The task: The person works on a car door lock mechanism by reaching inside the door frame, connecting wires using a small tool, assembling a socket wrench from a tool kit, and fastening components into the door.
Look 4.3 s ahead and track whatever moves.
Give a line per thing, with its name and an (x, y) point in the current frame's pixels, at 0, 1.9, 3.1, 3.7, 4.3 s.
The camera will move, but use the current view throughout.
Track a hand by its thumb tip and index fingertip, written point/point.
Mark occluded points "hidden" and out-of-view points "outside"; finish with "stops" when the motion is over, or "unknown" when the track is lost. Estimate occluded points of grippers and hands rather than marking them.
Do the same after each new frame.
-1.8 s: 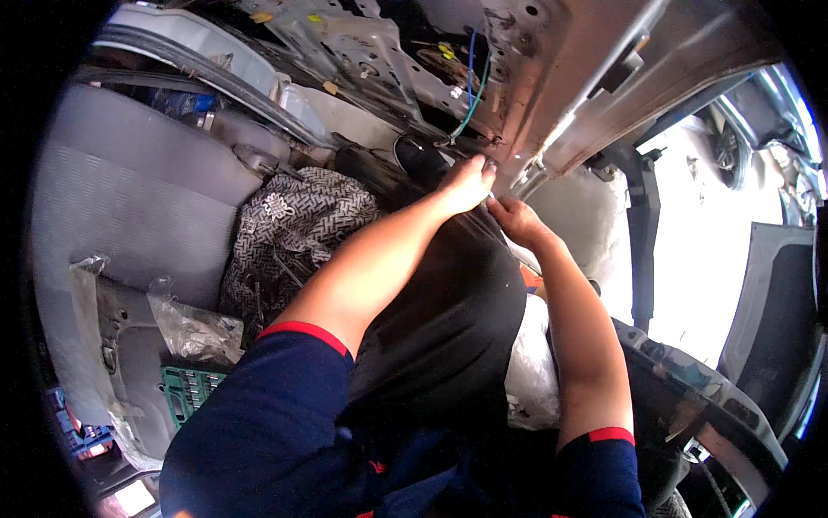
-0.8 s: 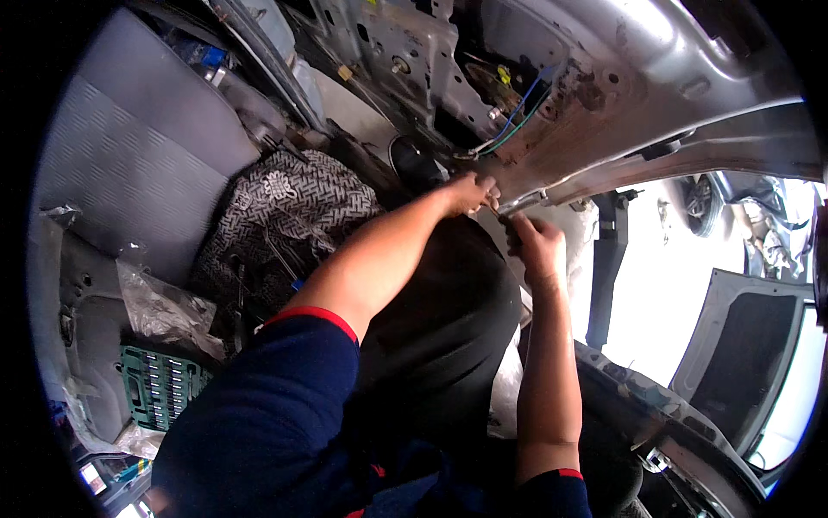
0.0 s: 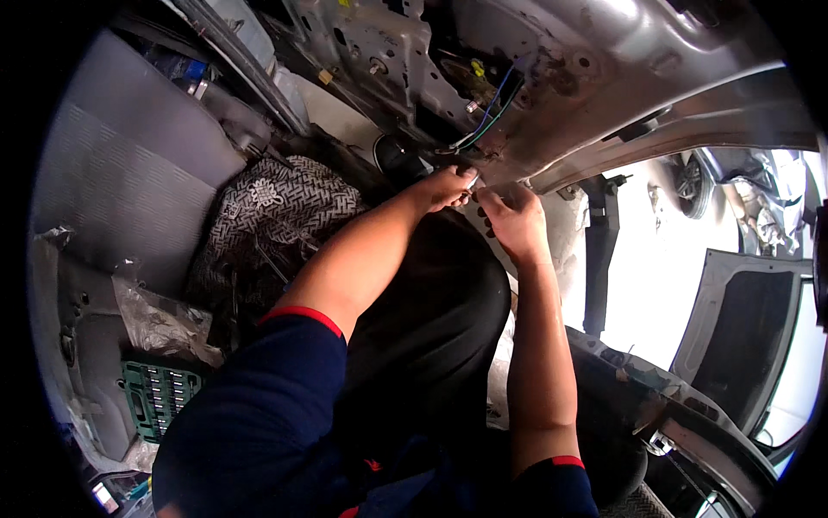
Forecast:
ratchet socket wrench: (477, 193) (449, 165) (429, 155) (457, 176) (450, 170)
left hand: (479, 170)/(476, 187) (471, 173)/(466, 184) (457, 166)/(461, 179) (468, 190)/(460, 189) (465, 157)/(452, 167)
right hand: (491, 198)/(494, 200) (648, 378)/(656, 350) (617, 405)/(629, 371) (606, 364)/(607, 339) (479, 185)/(471, 180)

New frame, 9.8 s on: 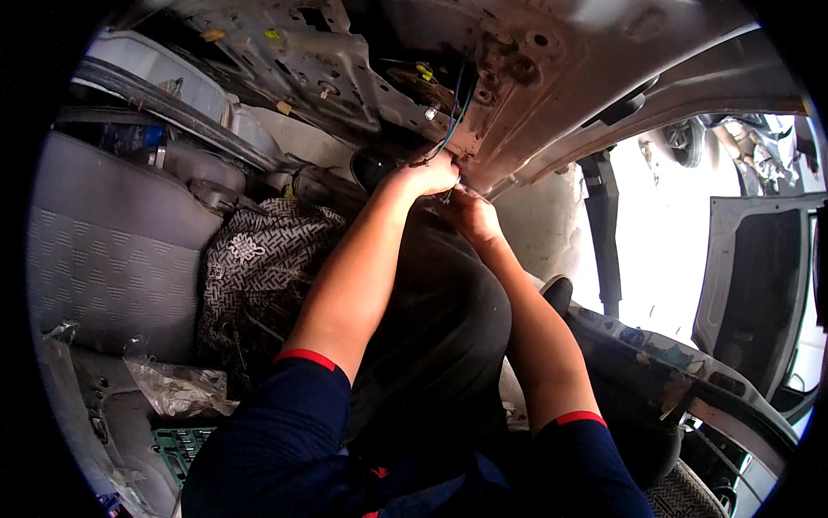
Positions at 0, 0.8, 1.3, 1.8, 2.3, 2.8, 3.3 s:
ratchet socket wrench: (449, 196) (451, 200) (480, 212) (419, 311) (378, 369) (419, 304) (415, 254)
left hand: (453, 171)/(448, 158) (451, 170)/(447, 161) (454, 170)/(446, 162) (377, 294)/(379, 288) (290, 344)/(285, 351) (274, 324)/(268, 310) (388, 272)/(377, 248)
right hand: (445, 190)/(440, 182) (461, 179)/(444, 172) (482, 197)/(474, 207) (405, 326)/(429, 315) (366, 383)/(376, 362) (402, 324)/(411, 293) (499, 242)/(453, 212)

